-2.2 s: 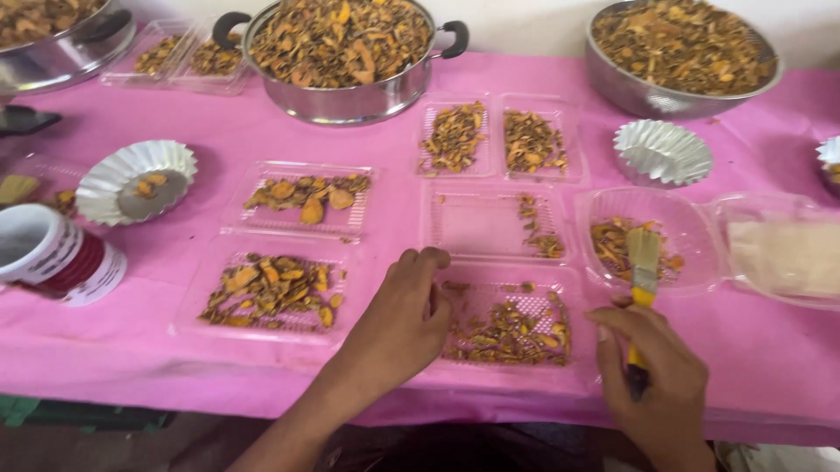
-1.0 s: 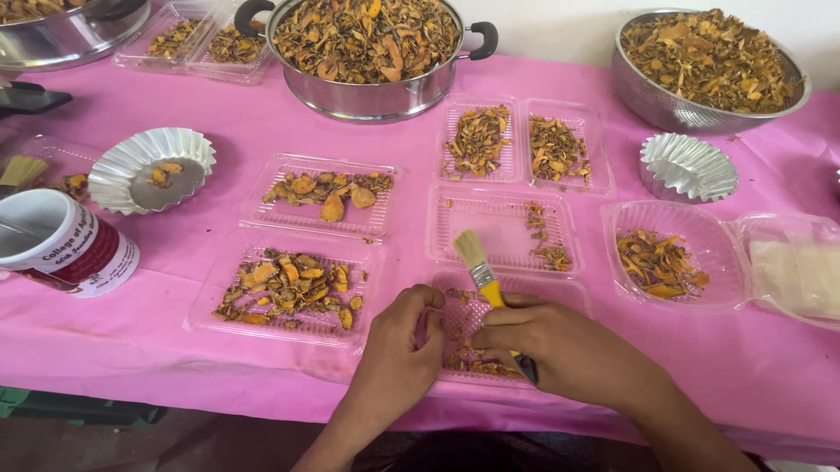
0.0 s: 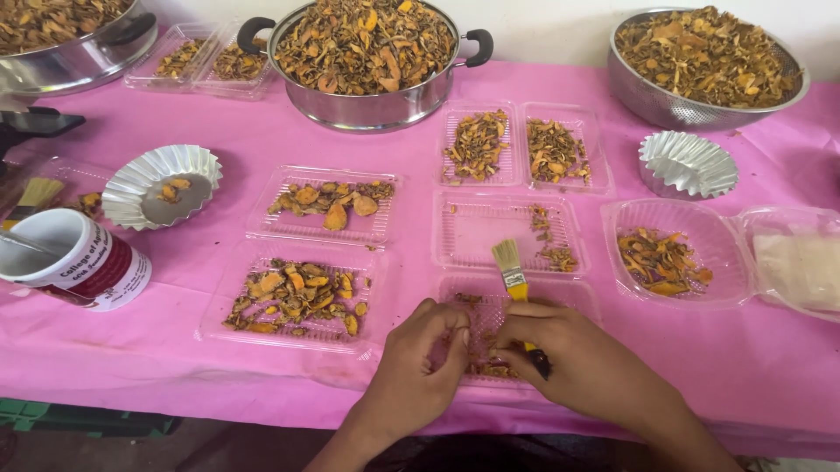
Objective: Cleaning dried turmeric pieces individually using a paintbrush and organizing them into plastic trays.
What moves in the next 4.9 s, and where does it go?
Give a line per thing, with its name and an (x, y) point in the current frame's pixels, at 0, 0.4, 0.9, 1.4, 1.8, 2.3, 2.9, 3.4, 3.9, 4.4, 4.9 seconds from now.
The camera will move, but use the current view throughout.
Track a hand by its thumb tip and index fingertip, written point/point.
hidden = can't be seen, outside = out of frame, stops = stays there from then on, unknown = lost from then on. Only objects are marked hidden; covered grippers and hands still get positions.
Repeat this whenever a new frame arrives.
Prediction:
yellow-handled paintbrush: (521, 304) (517, 304) (553, 308) (557, 312) (578, 320) (581, 378) (575, 377) (562, 322) (550, 294) (534, 295) (616, 341)
small dried turmeric piece: hidden hidden (513, 326) (513, 321) (491, 309) (496, 306) (493, 301) (500, 308) (520, 314) (510, 310) (496, 303)
left hand: (464, 333)/(467, 337) (463, 335)/(468, 332) (495, 331)/(498, 336) (506, 331)/(503, 342) (490, 322)/(479, 334) (496, 317)/(489, 330) (495, 317)/(491, 327) (497, 317)/(491, 333) (506, 324)/(515, 324) (504, 328)/(497, 342) (493, 332)/(480, 337)
right hand: (493, 355)/(494, 359) (488, 361)/(486, 359) (520, 334)/(513, 328) (521, 330)/(518, 324) (594, 341)/(547, 299) (617, 431)/(576, 382) (605, 418)/(569, 386) (539, 358)/(536, 335) (529, 324)/(528, 307) (511, 323)/(512, 306) (652, 349)/(618, 324)

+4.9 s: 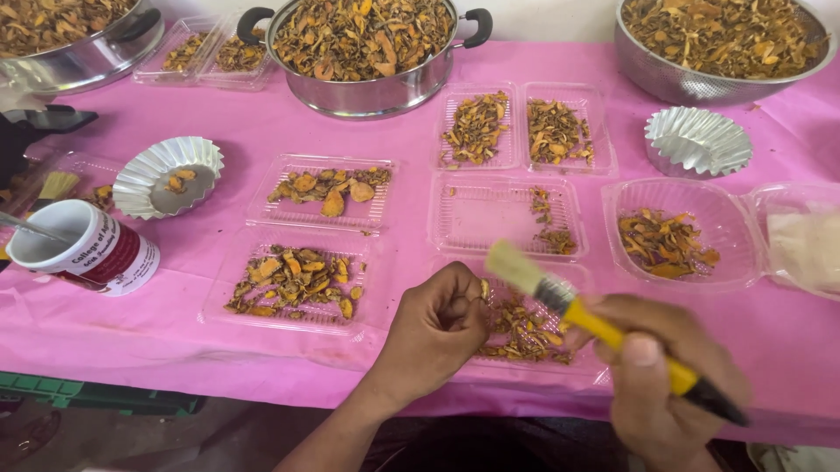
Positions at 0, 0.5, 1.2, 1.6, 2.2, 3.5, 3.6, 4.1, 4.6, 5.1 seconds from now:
yellow-handled paintbrush: (597, 325) (594, 371) (573, 277) (688, 226) (577, 281) (592, 308) (623, 313) (547, 362) (591, 328) (539, 297)
small dried turmeric piece: (484, 288) (487, 285) (518, 306) hidden hidden hidden hidden hidden hidden hidden
small dried turmeric piece: hidden hidden hidden hidden hidden (493, 292) (491, 290) (489, 289) (487, 288) (503, 311)
left hand: (482, 317)/(466, 322) (487, 308)/(481, 319) (508, 336)/(504, 328) (481, 317)/(489, 299) (464, 320)/(468, 322) (490, 310)/(483, 318) (493, 302)/(484, 314) (493, 298)/(489, 307) (486, 303)/(478, 314) (490, 310)/(494, 324)
right hand: (632, 332)/(601, 308) (616, 374)/(583, 344) (553, 311)/(545, 281) (652, 251)/(659, 245) (544, 347)/(554, 349) (639, 317)/(581, 266) (695, 337)/(625, 302) (605, 401)/(550, 363) (609, 364)/(566, 352) (519, 332)/(513, 317)

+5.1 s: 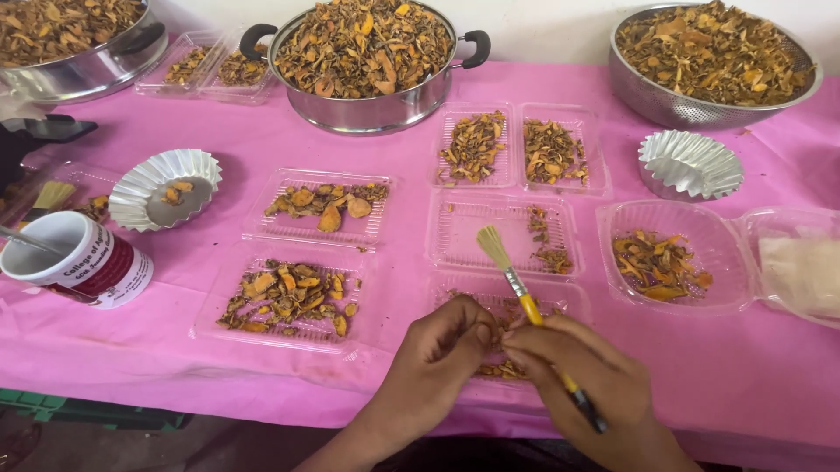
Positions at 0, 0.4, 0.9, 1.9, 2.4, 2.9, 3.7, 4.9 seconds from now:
yellow-handled paintbrush: (537, 320) (545, 320) (565, 404) (563, 324) (729, 221) (574, 300) (566, 304) (579, 302)
small dried turmeric piece: (500, 333) (510, 335) (497, 316) (514, 337) hidden hidden hidden hidden
small dried turmeric piece: hidden hidden hidden hidden hidden hidden (512, 350) (493, 330)
left hand: (487, 331)/(491, 346) (508, 343)/(503, 355) (497, 335)/(492, 344) (506, 356)/(512, 345) (444, 329)/(451, 318) (441, 334)/(445, 322) (500, 348)/(504, 346) (490, 340)/(473, 348)
right hand: (517, 355)/(511, 340) (518, 340)/(514, 330) (590, 394)/(568, 388) (536, 347)/(531, 334) (698, 230)/(680, 222) (539, 360)/(562, 372) (523, 357)/(518, 347) (510, 345)/(515, 314)

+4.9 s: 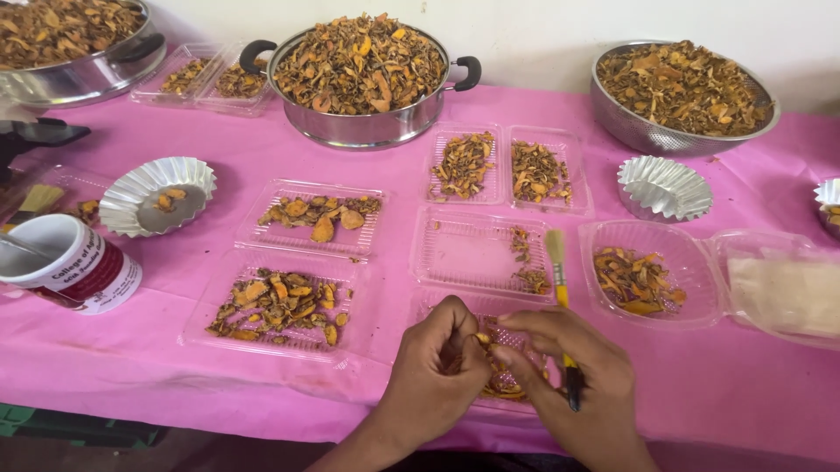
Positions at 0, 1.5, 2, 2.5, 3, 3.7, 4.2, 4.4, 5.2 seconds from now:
yellow-handled paintbrush: (564, 312) (582, 389) (544, 395) (547, 320) (531, 326) (529, 406) (549, 369) (528, 350) (608, 279)
small dried turmeric piece: (483, 338) (466, 322) (470, 324) (481, 353) (482, 345) (488, 355) (491, 362) (493, 365) hidden
left hand: (480, 348)/(463, 356) (471, 333)/(460, 346) (471, 340)/(458, 349) (476, 358)/(465, 379) (478, 358)/(471, 369) (475, 357)/(456, 359) (469, 365)/(466, 373) (482, 385)/(486, 386) (433, 359)/(439, 348)
right hand: (499, 353)/(504, 323) (604, 428)/(563, 395) (580, 421)/(538, 404) (500, 364)/(488, 347) (493, 353)/(486, 342) (533, 437)/(532, 426) (535, 408)/(529, 374) (499, 378)/(501, 361) (591, 320)/(611, 321)

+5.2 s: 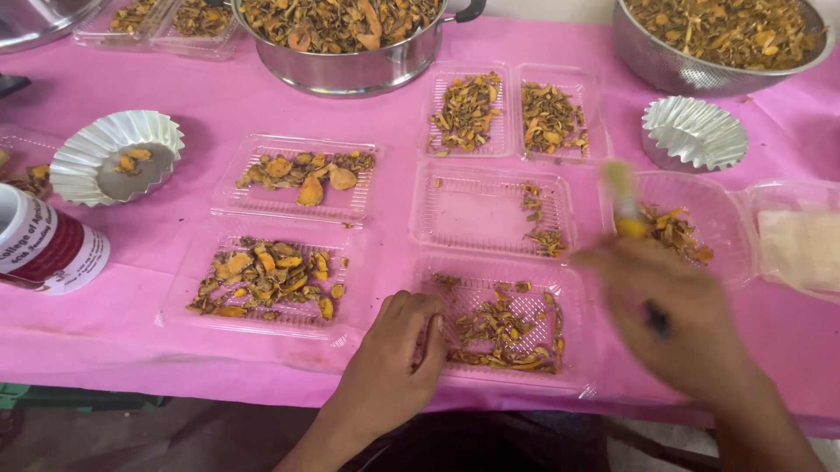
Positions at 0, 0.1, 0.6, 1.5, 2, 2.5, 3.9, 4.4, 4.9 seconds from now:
yellow-handled paintbrush: (635, 244) (564, 265) (522, 272) (538, 310) (616, 374) (612, 394) (549, 413) (564, 404) (551, 384)
left hand: (438, 333)/(444, 321) (438, 332)/(444, 321) (438, 337)/(445, 326) (486, 335)/(482, 350) (481, 334)/(473, 349) (480, 331)/(471, 348) (480, 348)/(481, 355) (478, 346)/(471, 362) (471, 346)/(471, 359)
right hand: (613, 289)/(637, 290) (550, 332)/(546, 330) (505, 343)/(495, 343) (508, 347)/(494, 351) (686, 441)/(610, 376) (628, 409)/(579, 419) (572, 433)/(544, 428) (568, 418)/(556, 442) unknown

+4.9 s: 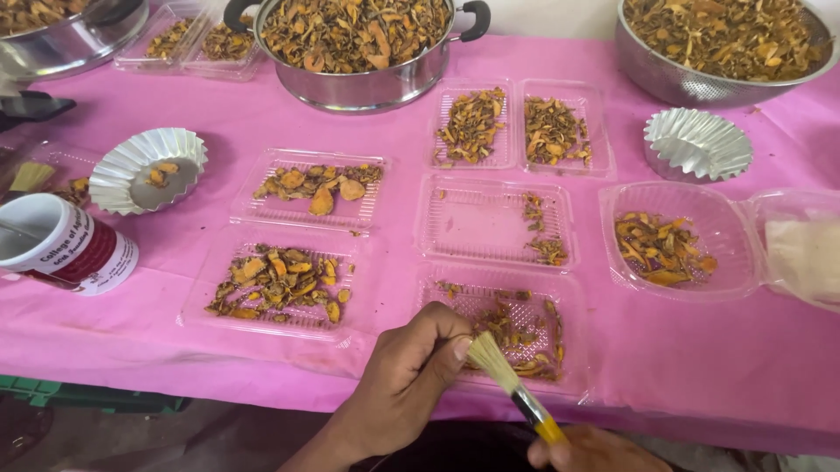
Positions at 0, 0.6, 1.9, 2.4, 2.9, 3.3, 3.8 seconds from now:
yellow-handled paintbrush: (549, 389) (515, 342) (574, 377) (588, 373) (602, 370) (527, 315) (544, 306)
thin dried turmeric sliver: (475, 341) (487, 353) (462, 324) (462, 328) (468, 320) (481, 333) (491, 330)
left hand: (463, 343)/(464, 357) (475, 351)/(462, 373) (462, 337)/(446, 352) (461, 344)/(447, 355) (463, 341)/(446, 353) (469, 354)/(471, 351) (474, 344)/(471, 354)

